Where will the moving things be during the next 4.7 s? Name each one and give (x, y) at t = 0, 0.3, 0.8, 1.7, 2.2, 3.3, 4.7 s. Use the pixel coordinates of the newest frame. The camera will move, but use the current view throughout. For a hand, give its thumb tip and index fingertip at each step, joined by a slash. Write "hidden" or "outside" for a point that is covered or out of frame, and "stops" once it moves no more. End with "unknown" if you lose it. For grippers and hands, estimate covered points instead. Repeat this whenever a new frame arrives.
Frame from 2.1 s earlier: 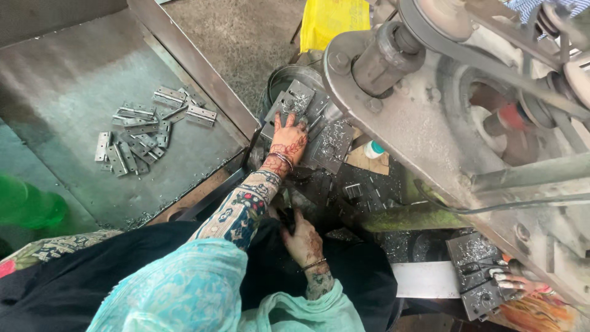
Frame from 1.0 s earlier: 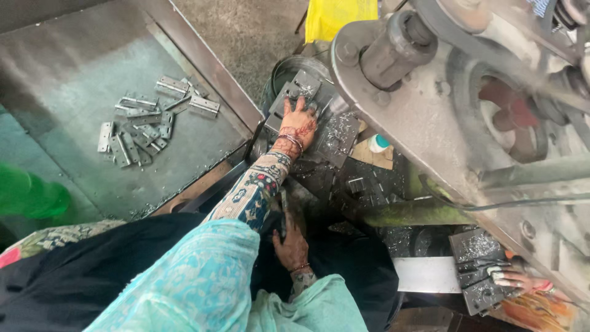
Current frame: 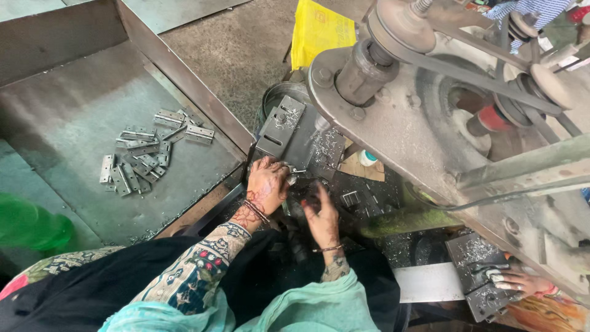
bent metal feed lever: (289, 214) (289, 214) (290, 201) (283, 208) (284, 213) (277, 226) (261, 188)
steel butt hinge: (293, 172) (311, 156) (304, 156) (305, 136) (308, 134) (305, 131) hidden
left hand: (286, 182)/(287, 171) (290, 162)/(291, 144) (289, 168)/(291, 156) (295, 148)/(296, 142) (301, 147)/(302, 138) (301, 142)/(302, 134) (150, 153)/(150, 140)
right hand: (304, 205)/(319, 183) (323, 169)/(328, 163) (297, 209)/(302, 189) (282, 233)/(294, 216) (280, 235)/(296, 217) (272, 246)/(285, 224) (283, 224)/(295, 205)

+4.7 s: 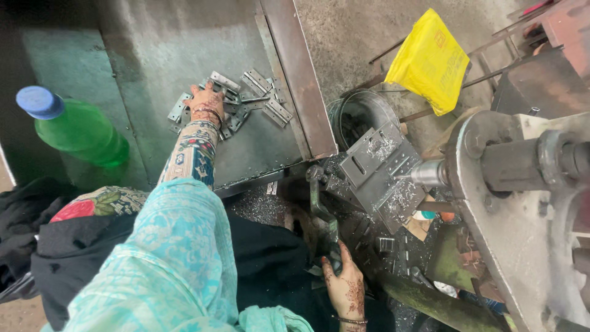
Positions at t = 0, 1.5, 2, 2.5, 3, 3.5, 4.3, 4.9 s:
bent metal feed lever: (323, 214) (325, 219) (323, 220) (325, 220) (325, 218) (339, 232) (324, 241) (319, 241)
pile of steel hinges: (230, 104) (234, 144) (226, 152) (224, 148) (233, 164) stops
steel butt hinge: hidden hidden hidden hidden (262, 133) (362, 191) (368, 177) (370, 171)
left hand: (219, 110)/(224, 97) (267, 133)/(274, 126) (242, 142)/(248, 125) (238, 169)/(249, 157) (262, 131)/(263, 110) (341, 203)/(363, 187) (353, 182)/(362, 172) (358, 173)/(366, 165)
right hand: (323, 258)/(341, 241) (325, 261)/(340, 242) (322, 257)/(337, 239) (317, 257)/(333, 239) (314, 255)/(332, 233) (319, 259)/(336, 242) (302, 263)/(323, 248) (300, 266)/(325, 250)

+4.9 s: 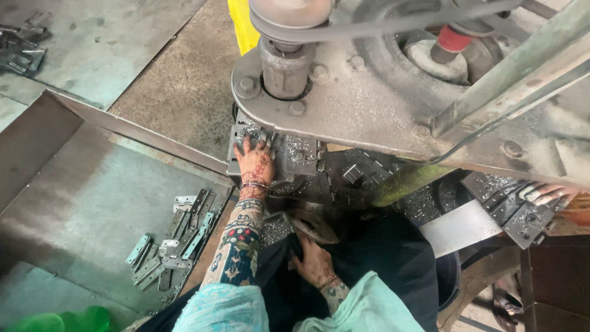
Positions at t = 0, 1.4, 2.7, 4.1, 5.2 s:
steel butt hinge: (275, 144) (278, 135) (285, 167) (279, 150) (278, 140)
left hand: (268, 154)/(269, 142) (273, 152)/(275, 136) (262, 177)/(258, 155) (270, 163)/(271, 152) (273, 154)/(274, 143)
right hand: (292, 255)/(300, 227) (297, 253)/(298, 226) (296, 178)/(299, 166) (293, 251)/(299, 224) (293, 245)/(297, 222)

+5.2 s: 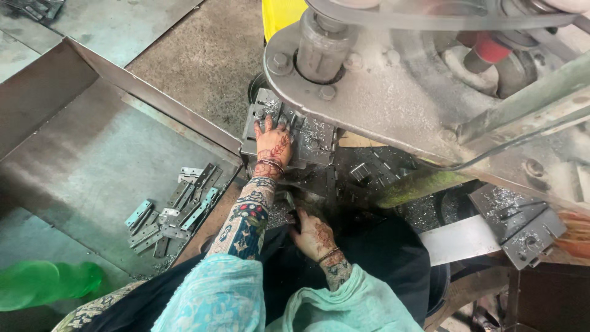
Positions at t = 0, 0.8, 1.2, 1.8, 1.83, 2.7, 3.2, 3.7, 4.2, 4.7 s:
bent metal feed lever: (290, 203) (292, 212) (288, 203) (266, 197) (265, 196) (282, 203) (287, 205) (290, 200) stops
steel butt hinge: (292, 125) (291, 118) (263, 122) hidden hidden hidden hidden hidden hidden hidden
steel butt hinge: hidden hidden hidden hidden hidden (285, 145) (293, 146) (291, 141) (289, 152) (283, 177)
left hand: (285, 138)/(288, 128) (287, 138)/(292, 121) (267, 148)/(268, 128) (200, 187)/(191, 173) (202, 186)/(193, 171) (275, 153)/(274, 140) (284, 159)/(281, 151) (283, 155)/(279, 153) (278, 172)/(281, 157) (281, 187)/(281, 178)
right hand: (292, 231)/(299, 209) (295, 240)/(302, 214) (296, 234)/(305, 212) (288, 226)/(292, 202) (288, 226)/(293, 202) (290, 231)/(294, 205) (288, 231)/(294, 205) (290, 230)/(297, 205) (294, 178)/(297, 173) (293, 194)/(292, 193)

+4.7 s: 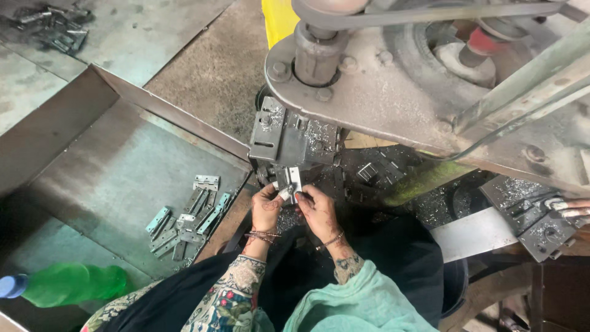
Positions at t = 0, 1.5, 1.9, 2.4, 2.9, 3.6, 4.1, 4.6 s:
bent metal feed lever: (293, 200) (293, 200) (296, 201) (298, 203) (296, 207) (297, 204) (295, 209) (297, 219)
steel butt hinge: (289, 182) (322, 240) (297, 178) (291, 154) (293, 139) (294, 135) (294, 132) (295, 130)
left hand: (287, 192)/(287, 183) (314, 247)/(319, 237) (278, 200)/(271, 191) (289, 175)/(286, 165) (288, 154)/(290, 147) (286, 152)/(290, 142) (290, 146)/(292, 141) (290, 145)/(293, 136)
right hand: (299, 198)/(298, 197) (337, 252)/(332, 240) (308, 182)/(305, 184) (305, 228)/(308, 203) (301, 233)/(310, 208) (302, 229)/(311, 209) (298, 231)/(309, 210) (299, 244)/(308, 219)

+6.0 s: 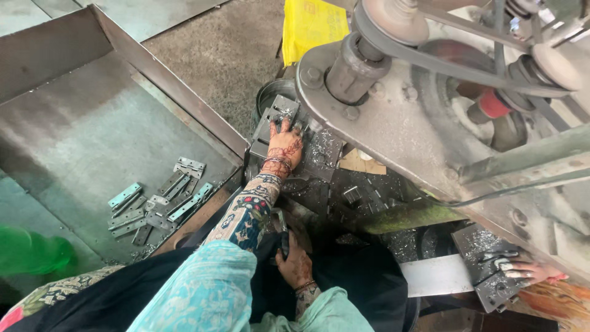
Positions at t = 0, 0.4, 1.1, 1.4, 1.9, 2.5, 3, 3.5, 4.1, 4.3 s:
bent metal feed lever: (281, 223) (285, 213) (285, 214) (285, 214) (287, 208) (284, 224) (284, 219) (288, 209) (285, 213) (287, 215)
steel butt hinge: (302, 130) (292, 148) (292, 173) (305, 167) (288, 152) (297, 142) (297, 140) stops
left hand: (296, 144)/(299, 137) (285, 169)/(287, 159) (281, 186)/(282, 171) (276, 177)/(279, 156) (282, 170)/(288, 154) (290, 156)/(296, 144) (290, 156)/(295, 144) (290, 157)/(294, 148) (290, 157)/(292, 154) (293, 154)/(295, 148)
right hand: (278, 251)/(291, 230) (281, 236)/(292, 216) (304, 203)/(309, 187) (316, 178)/(322, 170) (294, 208)/(297, 192) (280, 252)/(296, 227) (282, 246)/(295, 224) (286, 231)/(297, 215) (284, 237)/(295, 214) (283, 240)/(296, 214)

